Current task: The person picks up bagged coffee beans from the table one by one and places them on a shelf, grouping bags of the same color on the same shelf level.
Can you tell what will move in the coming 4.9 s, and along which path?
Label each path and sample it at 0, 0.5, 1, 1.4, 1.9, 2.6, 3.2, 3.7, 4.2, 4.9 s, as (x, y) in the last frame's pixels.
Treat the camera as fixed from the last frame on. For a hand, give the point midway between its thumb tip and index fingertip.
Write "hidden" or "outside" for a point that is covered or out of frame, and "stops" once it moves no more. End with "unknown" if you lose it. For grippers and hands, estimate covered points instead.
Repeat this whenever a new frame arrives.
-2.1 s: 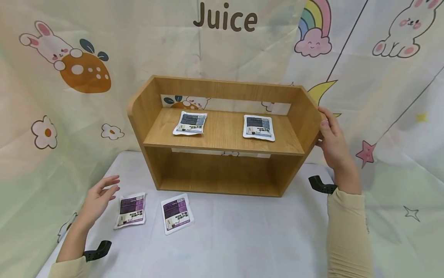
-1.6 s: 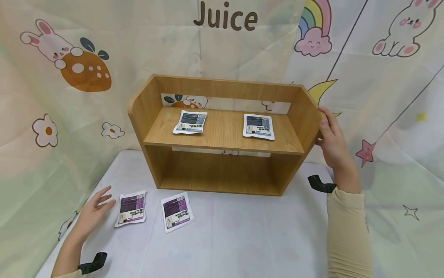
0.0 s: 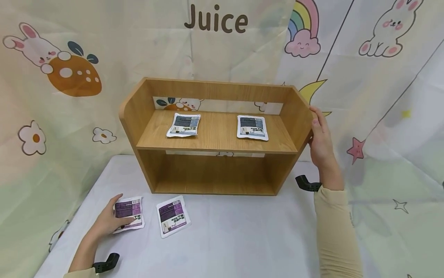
purple and white coffee bag: (128, 214) (128, 215) (132, 214) (142, 211) (157, 206) (173, 194) (183, 184) (185, 174) (186, 170) (183, 169)
left hand: (127, 207) (130, 210) (135, 210) (145, 207) (161, 201) (177, 191) (186, 180) (188, 170) (189, 167) (189, 166)

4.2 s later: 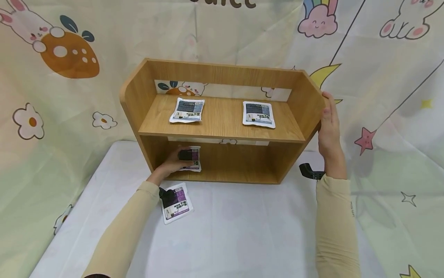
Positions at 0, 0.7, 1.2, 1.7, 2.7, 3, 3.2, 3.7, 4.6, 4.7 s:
left hand: (192, 155) (192, 154) (192, 155) (191, 155) (186, 164) (183, 173) (182, 179) (178, 191) (175, 201) (177, 201)

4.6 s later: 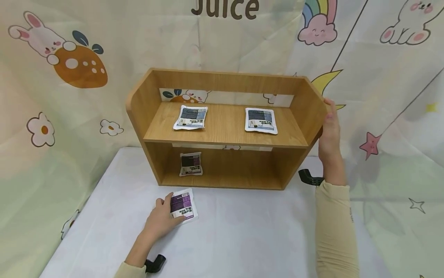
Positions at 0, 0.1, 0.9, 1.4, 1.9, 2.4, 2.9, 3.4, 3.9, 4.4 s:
purple and white coffee bag: (181, 206) (183, 206) (188, 206) (194, 203) (197, 202) (207, 193) (222, 176) (230, 166) (235, 164) (236, 163)
left hand: (179, 206) (180, 206) (189, 206) (196, 201) (201, 204) (211, 193) (225, 175) (232, 165) (238, 163) (239, 162)

